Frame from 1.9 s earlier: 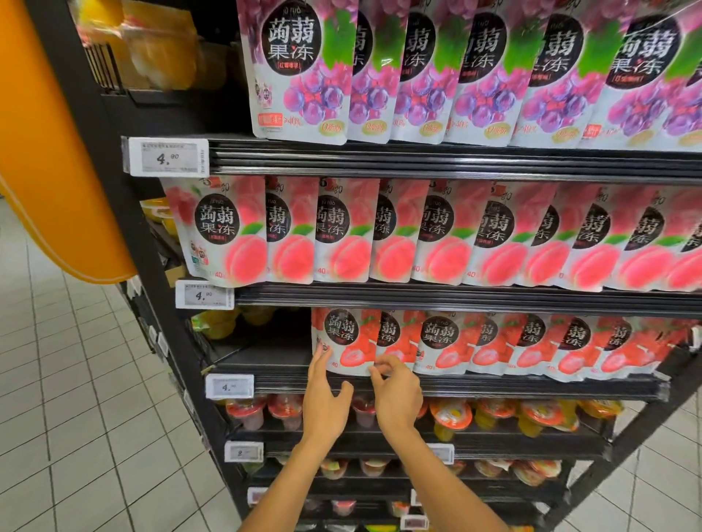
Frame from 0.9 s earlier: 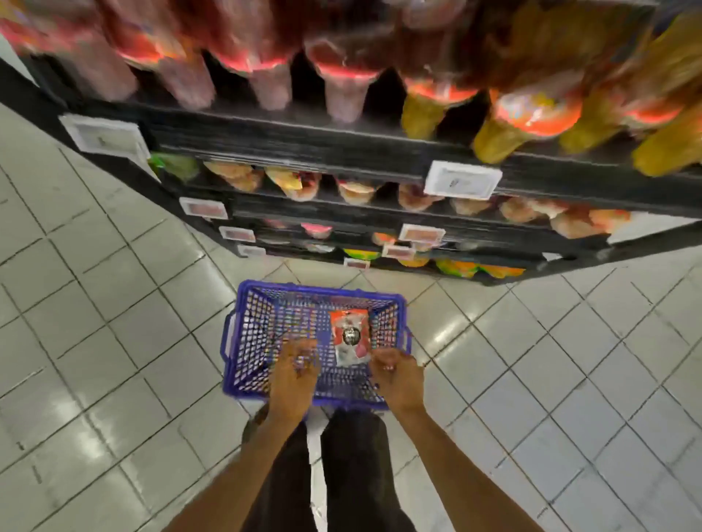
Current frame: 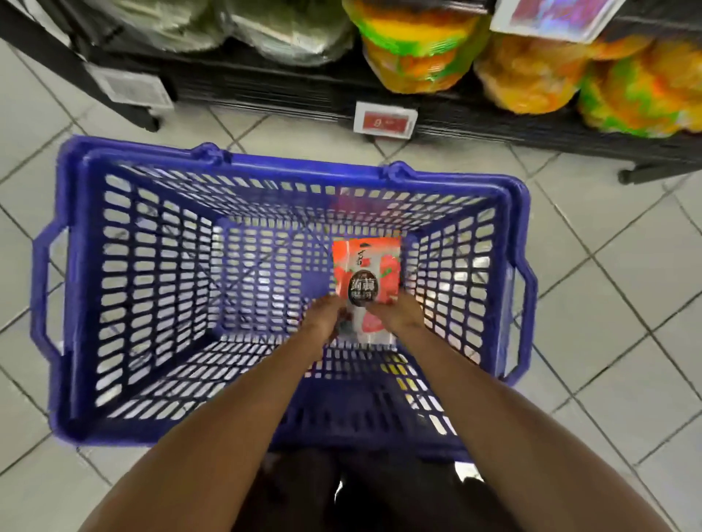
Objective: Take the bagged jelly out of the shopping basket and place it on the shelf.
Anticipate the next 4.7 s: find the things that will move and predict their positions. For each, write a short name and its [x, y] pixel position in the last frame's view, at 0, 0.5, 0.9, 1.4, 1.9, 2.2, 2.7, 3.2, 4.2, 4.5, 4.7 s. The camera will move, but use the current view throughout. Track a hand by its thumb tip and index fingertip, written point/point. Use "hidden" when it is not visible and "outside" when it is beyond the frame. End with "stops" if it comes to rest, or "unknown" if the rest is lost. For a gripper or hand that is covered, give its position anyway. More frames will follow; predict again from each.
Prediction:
red and white strawberry jelly pouch: [365, 290] [538, 312] hidden hidden hidden hidden hidden hidden hidden hidden hidden
right hand: [365, 302]/[381, 302] [561, 453]/[616, 459] unknown

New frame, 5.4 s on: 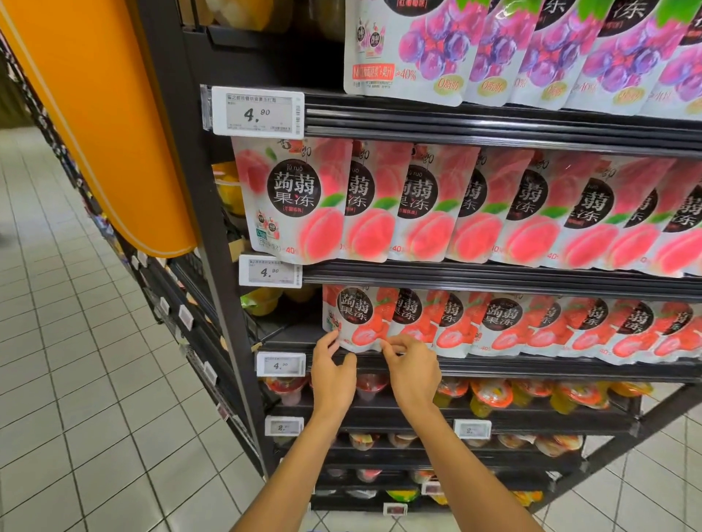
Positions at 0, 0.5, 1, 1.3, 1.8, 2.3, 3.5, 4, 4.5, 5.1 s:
left hand: [351, 354]/[338, 330] [359, 403]/[366, 392] [453, 395]/[451, 364] [456, 392]/[446, 359] [481, 377]/[470, 346] [506, 367]/[498, 339] [573, 368]/[580, 352] [587, 374]/[588, 352] [571, 401]/[578, 365] [569, 426]/[572, 394]
right hand: [383, 337]/[387, 342] [408, 393]/[410, 397] [488, 367]/[485, 363] [472, 342]/[467, 341] [531, 338]/[530, 334] [523, 334]/[515, 337] [613, 332]/[605, 333] [657, 338]/[646, 343] [695, 341]/[699, 339] [690, 356]/outside

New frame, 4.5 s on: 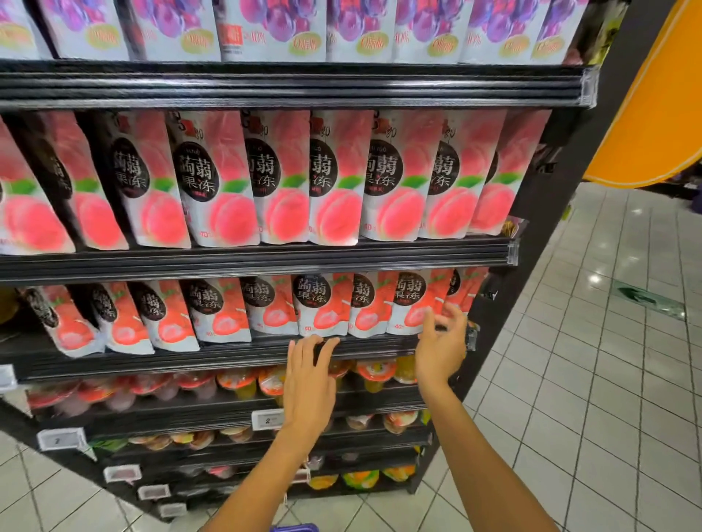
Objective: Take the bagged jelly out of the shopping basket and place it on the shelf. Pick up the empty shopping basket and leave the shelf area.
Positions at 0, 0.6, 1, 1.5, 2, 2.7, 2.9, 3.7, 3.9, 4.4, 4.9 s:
blue plastic shopping basket: [294, 529] [294, 529] [294, 529] [294, 529] outside outside outside outside outside outside hidden
left hand: [318, 382]/[330, 344] [306, 410]/[318, 375] outside/[218, 505] outside outside outside outside unknown
right hand: [432, 307]/[444, 305] [427, 323]/[441, 325] [327, 449]/[332, 448] outside outside outside outside outside outside outside outside

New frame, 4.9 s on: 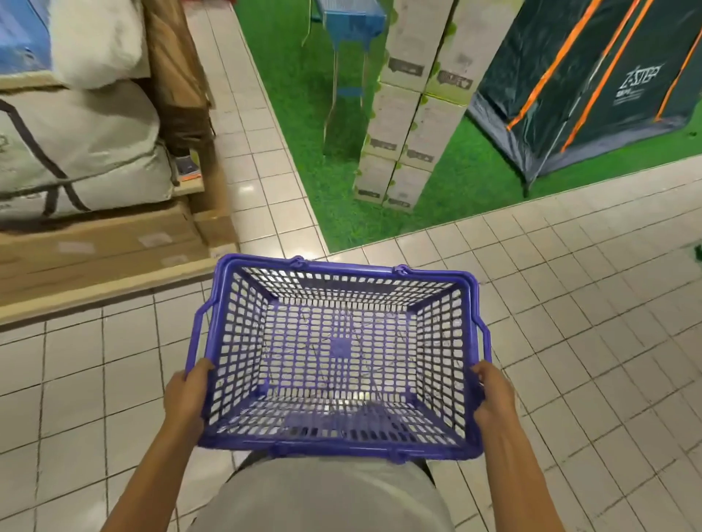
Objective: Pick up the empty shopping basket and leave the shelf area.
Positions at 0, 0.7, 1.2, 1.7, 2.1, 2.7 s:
blue plastic shopping basket: [342, 353] [364, 175] [334, 146] [329, 177] [326, 194] [326, 186]
left hand: [211, 362]/[211, 372] [278, 189]/[275, 205] [267, 166]/[273, 175] [279, 194]/[280, 206] [284, 212]/[283, 222] [291, 192]/[284, 201]
right hand: [465, 369]/[464, 368] [447, 168]/[450, 164] [399, 132]/[399, 127] [378, 165]/[377, 161] [373, 183]/[372, 179] [368, 174]/[372, 177]

